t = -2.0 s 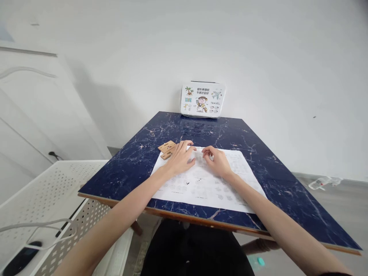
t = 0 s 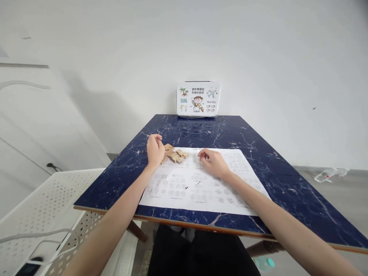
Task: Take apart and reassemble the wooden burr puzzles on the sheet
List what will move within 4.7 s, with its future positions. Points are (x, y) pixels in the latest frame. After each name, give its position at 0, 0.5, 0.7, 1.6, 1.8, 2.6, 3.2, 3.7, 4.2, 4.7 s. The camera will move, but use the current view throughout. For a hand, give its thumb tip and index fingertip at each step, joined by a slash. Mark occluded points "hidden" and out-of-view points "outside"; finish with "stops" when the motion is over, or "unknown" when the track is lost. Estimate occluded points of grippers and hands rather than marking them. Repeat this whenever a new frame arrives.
light wooden slotted slat: hidden hidden hidden hidden hidden (173, 174) (169, 169) (169, 170) (166, 166) (166, 163)
notched wooden slat: hidden hidden hidden hidden hidden (177, 192) (177, 190) (176, 188) (175, 170) (176, 167)
left hand: (157, 142)/(161, 139) (168, 148)/(167, 146) (172, 149)/(168, 148) (182, 182)/(180, 174) (185, 180)/(182, 171) (172, 178)/(169, 180) (163, 171)/(162, 178) (160, 171)/(161, 178) (161, 171)/(161, 175) (166, 174)/(163, 177)
right hand: (204, 159)/(199, 159) (204, 160)/(199, 160) (203, 160)/(199, 161) (197, 164)/(192, 165) (192, 167)/(188, 168) (182, 198)/(184, 187) (184, 194)/(186, 186) (182, 192)/(185, 186) (184, 168)/(190, 176) (185, 164)/(189, 172)

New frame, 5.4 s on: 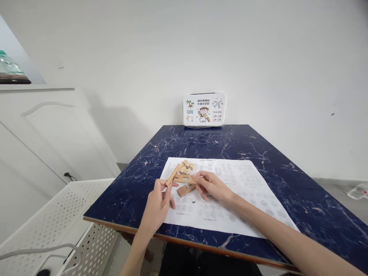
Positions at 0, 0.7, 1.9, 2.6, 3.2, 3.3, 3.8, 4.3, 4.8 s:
light wooden slotted slat: (174, 174) (173, 175) (175, 175) (175, 176) (175, 174) (175, 174) (176, 176) (181, 178) (185, 182)
left hand: (173, 185)/(171, 188) (172, 185)/(170, 188) (173, 186)/(170, 190) (174, 186)/(171, 190) (176, 184)/(174, 188) (176, 183)/(173, 188) (174, 183)/(172, 189) (178, 187)/(176, 193) (181, 190)/(180, 196)
right hand: (192, 174)/(196, 185) (192, 173)/(198, 183) (193, 173)/(196, 183) (194, 171)/(197, 183) (195, 169)/(199, 181) (195, 169)/(199, 181) (186, 182)/(190, 195) (186, 181)/(190, 193) (186, 181)/(186, 193)

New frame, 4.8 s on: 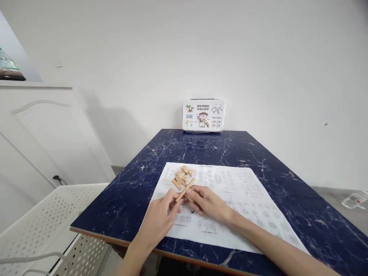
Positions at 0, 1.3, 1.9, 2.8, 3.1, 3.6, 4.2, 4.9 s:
light wooden slotted slat: (185, 190) (191, 179) (193, 174) (191, 177) (188, 179) (188, 180) (195, 174) (193, 186)
notched wooden slat: (179, 183) (185, 170) (188, 166) (185, 169) (184, 171) (184, 171) (185, 167) (186, 170)
darker notched wooden slat: (184, 198) (184, 198) (183, 192) (166, 185) (163, 192) (165, 179) (185, 178) (192, 180)
left hand: (180, 199)/(179, 205) (176, 197)/(177, 189) (179, 194)/(174, 201) (163, 186)/(166, 191) (159, 182)/(162, 191) (165, 184)/(166, 197) (175, 181)/(180, 178) (179, 183)/(181, 182)
right hand: (186, 189)/(186, 203) (193, 181)/(193, 192) (196, 177)/(196, 188) (192, 180)/(194, 191) (191, 181)/(193, 192) (191, 182)/(192, 192) (195, 179)/(193, 187) (196, 184)/(197, 192)

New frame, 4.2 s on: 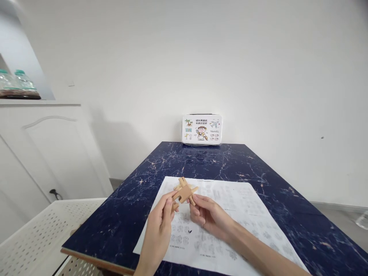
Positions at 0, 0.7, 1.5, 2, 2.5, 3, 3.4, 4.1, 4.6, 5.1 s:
light wooden slotted slat: (193, 190) (190, 203) (186, 221) (188, 213) (210, 175) (234, 175) (240, 179) (234, 178) stops
notched wooden slat: (183, 183) (182, 186) (181, 200) (180, 195) (209, 181) (230, 179) (232, 176) (240, 175) stops
darker notched wooden slat: (182, 195) (188, 197) (191, 209) (190, 198) (215, 180) (229, 176) (232, 178) (238, 182) stops
left hand: (174, 197)/(179, 194) (177, 199)/(180, 198) (181, 208)/(179, 209) (178, 202)/(177, 202) (170, 190)/(167, 187) (163, 178)/(164, 176) (168, 180)/(169, 180) (174, 181)/(174, 181) stops
right hand: (194, 195)/(191, 204) (194, 201)/(196, 209) (192, 223)/(192, 239) (193, 214)/(193, 230) (209, 180)/(207, 190) (225, 175)/(229, 181) (230, 174)/(232, 183) (206, 185)/(209, 193) (194, 200)/(199, 210) (194, 207)/(198, 214)

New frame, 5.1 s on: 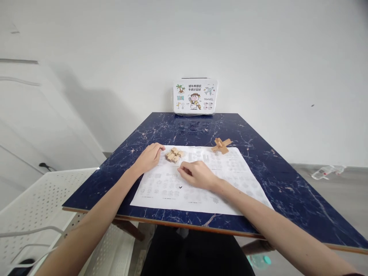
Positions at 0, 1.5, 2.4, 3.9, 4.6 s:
left hand: (160, 150)/(165, 151) (157, 143)/(160, 145) (160, 147)/(164, 149) (176, 166)/(177, 144) (181, 163)/(181, 150)

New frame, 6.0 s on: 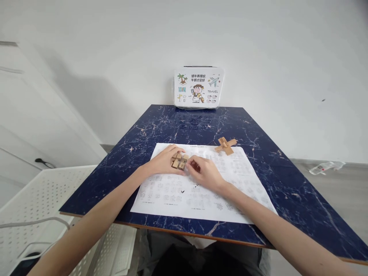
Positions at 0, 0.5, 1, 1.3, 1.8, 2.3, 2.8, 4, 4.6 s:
pale wooden burr puzzle half: (177, 162) (176, 162) (179, 157) (179, 156) (180, 157) (183, 159) (185, 160) (182, 162) (182, 163)
pale wooden burr puzzle half: (183, 162) (183, 163) (191, 157) (187, 159) (185, 160) (187, 159) (192, 158) (186, 155) (186, 156)
left hand: (184, 174)/(185, 154) (178, 174)/(179, 158) (184, 173)/(183, 152) (183, 167)/(183, 149) (185, 168)/(183, 147) (185, 167)/(187, 150) (186, 169)/(189, 152) stops
right hand: (188, 165)/(189, 168) (184, 172)/(183, 157) (189, 165)/(191, 148) (185, 168)/(189, 152) (184, 167)/(186, 152) (184, 167)/(191, 155) (182, 169)/(193, 157) (189, 159)/(187, 158) (189, 159)/(187, 160)

